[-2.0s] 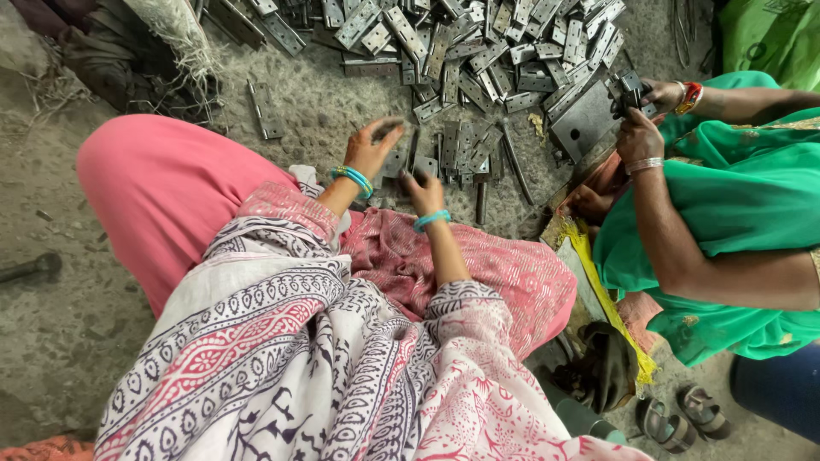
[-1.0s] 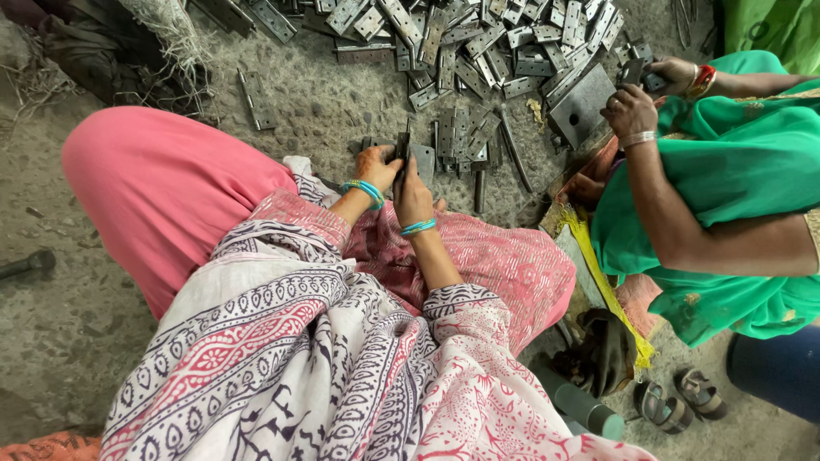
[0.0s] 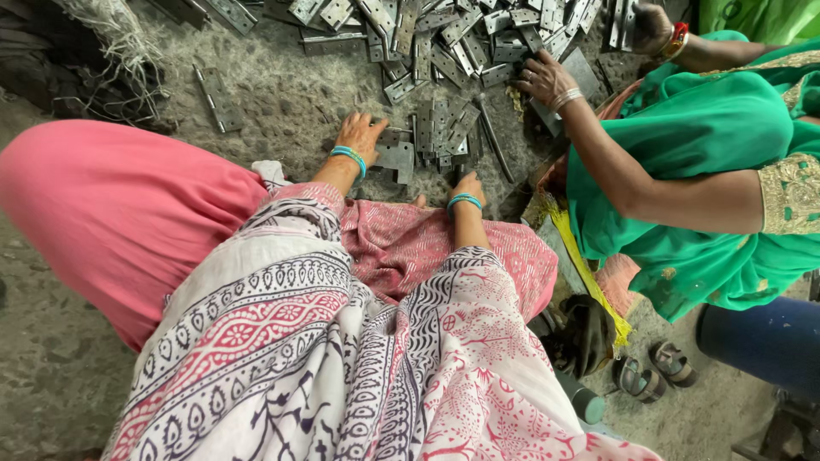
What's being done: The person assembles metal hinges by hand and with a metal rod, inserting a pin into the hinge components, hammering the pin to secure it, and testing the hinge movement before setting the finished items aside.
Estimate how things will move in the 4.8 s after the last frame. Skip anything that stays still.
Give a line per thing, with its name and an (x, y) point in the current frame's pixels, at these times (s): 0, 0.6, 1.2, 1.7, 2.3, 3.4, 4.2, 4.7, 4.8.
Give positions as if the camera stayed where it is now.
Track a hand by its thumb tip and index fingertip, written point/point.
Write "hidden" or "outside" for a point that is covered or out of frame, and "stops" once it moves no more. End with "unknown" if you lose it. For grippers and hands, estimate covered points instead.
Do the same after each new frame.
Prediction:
metal rod with bolt head: (461, 173) (468, 182) (401, 134) (419, 153) (452, 197) (405, 169) (418, 169) (498, 149) (449, 158)
single metal hinge: (382, 133) (378, 137) (378, 146) (378, 154) (366, 155) (363, 141) (372, 139) (371, 147) (374, 151)
left hand: (372, 145)/(386, 120) (365, 159)/(370, 123) (369, 151)/(371, 133) (363, 153)/(370, 131) (361, 133)/(364, 128) (351, 164)/(346, 141) (371, 149)/(376, 130) (375, 155)/(374, 144) (376, 158)/(376, 146)
right hand: (451, 183)/(470, 176) (486, 193)/(496, 197) (408, 159)/(414, 165) (433, 176)/(441, 173) (468, 214)/(475, 208) (409, 200)/(415, 182) (417, 201)/(424, 182) (461, 200)/(497, 175) (430, 193)/(456, 175)

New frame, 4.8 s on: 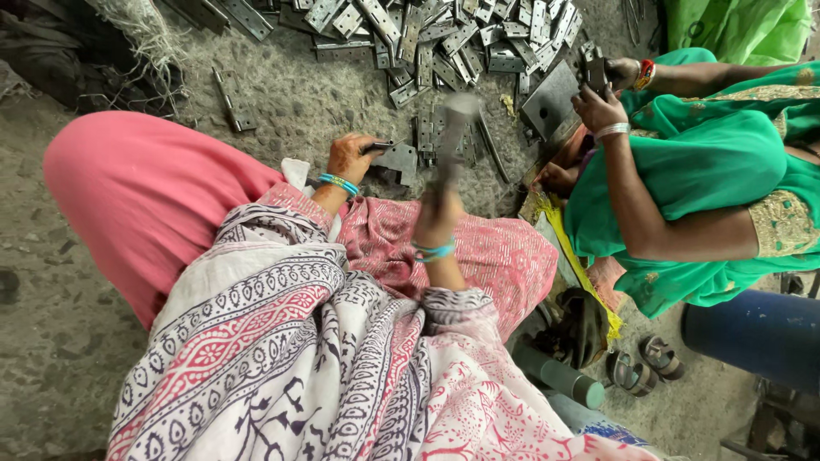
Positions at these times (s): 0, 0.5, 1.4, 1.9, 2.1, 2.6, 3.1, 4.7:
metal rod with bolt head: (451, 147) (470, 147) (476, 118) (474, 124) (385, 148) (475, 184) (492, 180) (492, 180)
single metal hinge: (378, 146) (380, 147) (378, 146) (375, 148) (370, 149) (363, 147) (390, 167) hidden
left hand: (381, 152)/(380, 141) (380, 154)/(382, 143) (380, 157)/(381, 146) (378, 155)/(377, 145) (376, 156)/(373, 150) (362, 154)/(361, 147) (374, 171)/(377, 164) (400, 135)/(405, 126)
right hand: (433, 184)/(458, 164) (448, 184)/(476, 162) (440, 175)/(466, 150) (441, 174)/(466, 146) (394, 191)/(396, 160) (462, 194)/(473, 190) (399, 191)/(403, 178) outside

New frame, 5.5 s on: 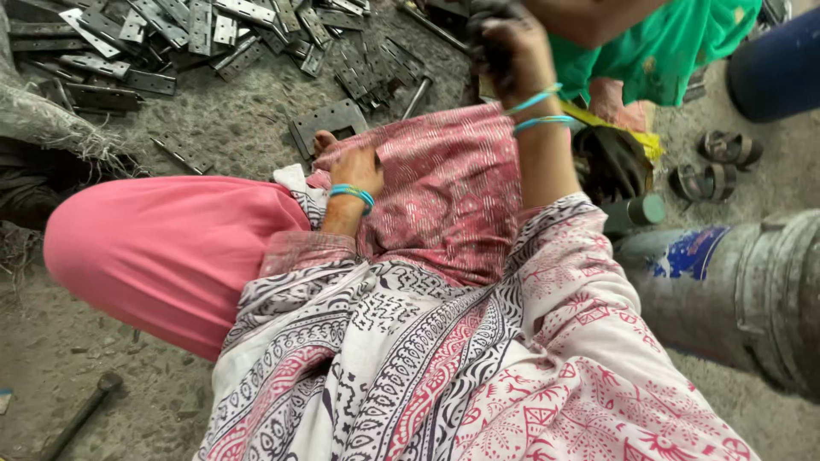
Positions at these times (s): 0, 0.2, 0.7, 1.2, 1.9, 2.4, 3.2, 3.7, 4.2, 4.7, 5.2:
large stack of metal hinges: (373, 77) (373, 77) (373, 77) (394, 72) (403, 60) (353, 92) (374, 89) (365, 113) (367, 112) (361, 127) (358, 135)
left hand: (379, 163)/(370, 156) (385, 161)/(377, 153) (353, 124)/(348, 113) (356, 120)/(351, 107) (349, 120)/(345, 106) (326, 113)/(314, 94) (317, 124)/(329, 115) (304, 133)/(328, 116) (330, 132)/(338, 121) (319, 135)/(332, 119) (351, 137)/(355, 133)
right hand: (491, 26)/(481, 15) (414, 55)/(403, 46) (391, 69)/(406, 47) (378, 79)/(410, 48) (391, 66)/(398, 51) (339, 120)/(344, 97) (368, 79)/(357, 65) (343, 125)/(341, 100) (358, 103)/(353, 78) (347, 119)/(331, 78) (362, 124)/(361, 97)

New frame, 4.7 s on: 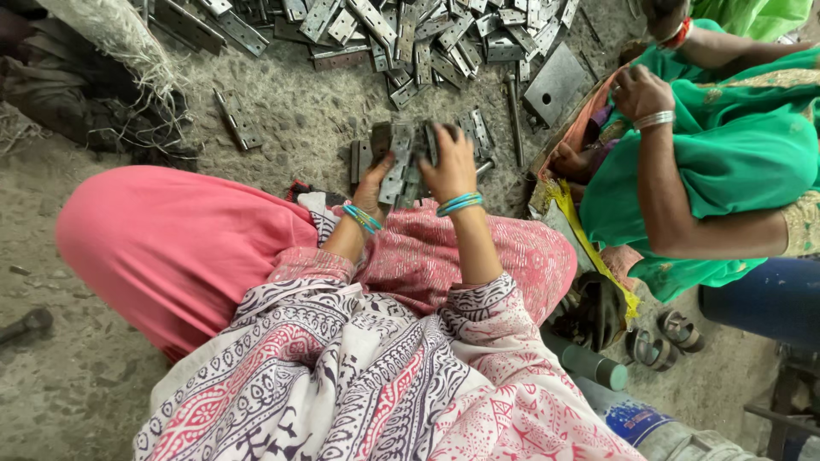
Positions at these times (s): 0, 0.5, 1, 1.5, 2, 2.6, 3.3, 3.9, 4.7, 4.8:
metal rod with bolt head: (484, 168) (484, 168) (484, 168) (484, 168) (484, 168) (482, 175) (401, 160) (396, 146) (441, 156) (442, 142)
large stack of metal hinges: (404, 160) (397, 161) (413, 177) (431, 194) (424, 154) (385, 149) (382, 152) (381, 156) (375, 142) (368, 128)
left hand: (384, 153)/(399, 145) (405, 169)/(406, 166) (412, 173)/(416, 172) (437, 210)/(437, 188) (429, 183)/(420, 151) (393, 168)/(382, 138) (394, 167)/(384, 137) (390, 169)/(381, 140) (386, 160)/(375, 136) (382, 146)/(368, 131)
right hand: (418, 156)/(430, 117) (419, 164)/(431, 141) (437, 176)/(434, 176) (463, 174)/(456, 166) (486, 166)/(490, 145) (455, 181)/(485, 177) (420, 179)/(408, 156) (404, 182)/(409, 149) (443, 190)/(452, 166) (444, 187)/(454, 160)

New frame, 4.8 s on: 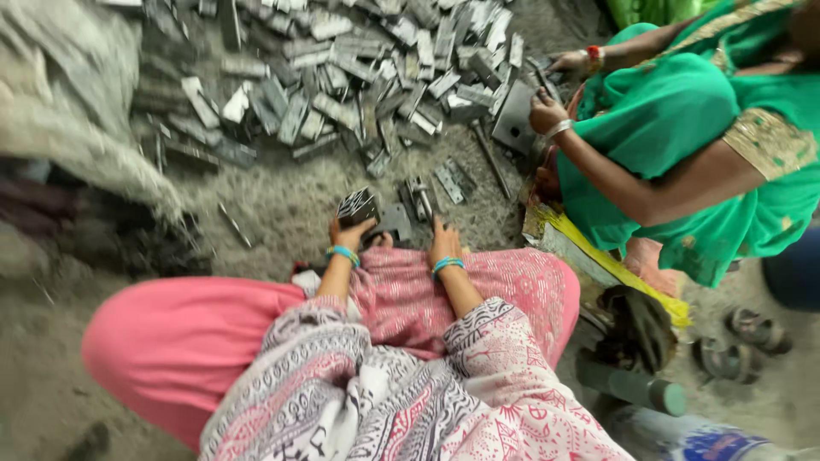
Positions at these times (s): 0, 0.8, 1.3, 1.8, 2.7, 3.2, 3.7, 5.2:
metal rod with bolt head: (424, 202) (461, 216) stops
large stack of metal hinges: (359, 207) (434, 237) (771, 420) hidden hidden hidden hidden hidden
small stack of metal hinges: (455, 181) (455, 181) (455, 181) (455, 181) (455, 181) (455, 181) (476, 193) (353, 227)
left hand: (374, 219)/(359, 210) (431, 239)/(429, 222) (431, 217)/(439, 218) (402, 235)/(408, 233) (393, 248)/(395, 239) (393, 248)/(393, 240) (396, 245)/(397, 238) (356, 230)/(355, 230)
right hand: (438, 240)/(440, 215) (434, 264)/(442, 236) (779, 441)/(777, 413) (620, 308)/(624, 293) (442, 268)/(450, 264) (462, 237)/(471, 232) (478, 210)/(492, 202) (425, 214)/(429, 209)

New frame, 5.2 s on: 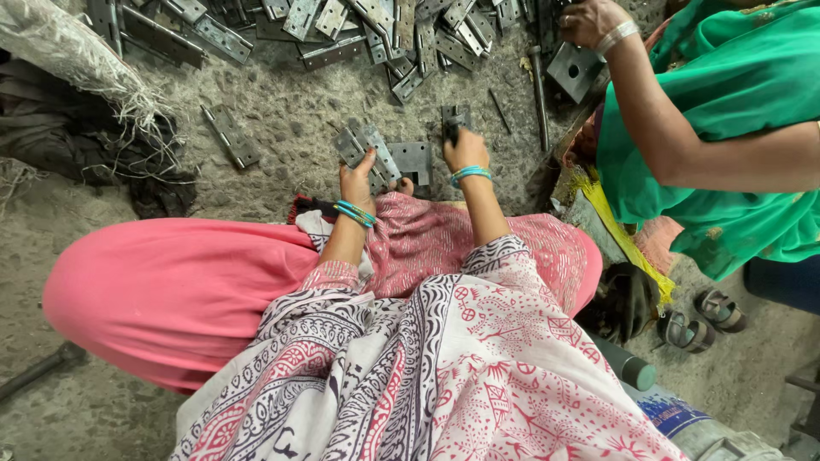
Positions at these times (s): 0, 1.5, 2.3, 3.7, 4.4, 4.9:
metal rod with bolt head: (491, 160) (491, 160) (490, 128) (453, 132) (449, 151) (446, 137)
small stack of metal hinges: (368, 152) (348, 165) (370, 156) (368, 175) (362, 168) (348, 165)
left hand: (369, 150)/(368, 149) (364, 151)/(357, 142) (388, 152)/(376, 128) (387, 156)/(379, 137) (383, 155)/(374, 133) (372, 149)/(350, 134)
right hand: (448, 138)/(453, 132) (444, 136)/(446, 133) (487, 157)/(499, 139) (442, 180)/(436, 175) (427, 178)/(424, 176) (449, 160)/(464, 155)

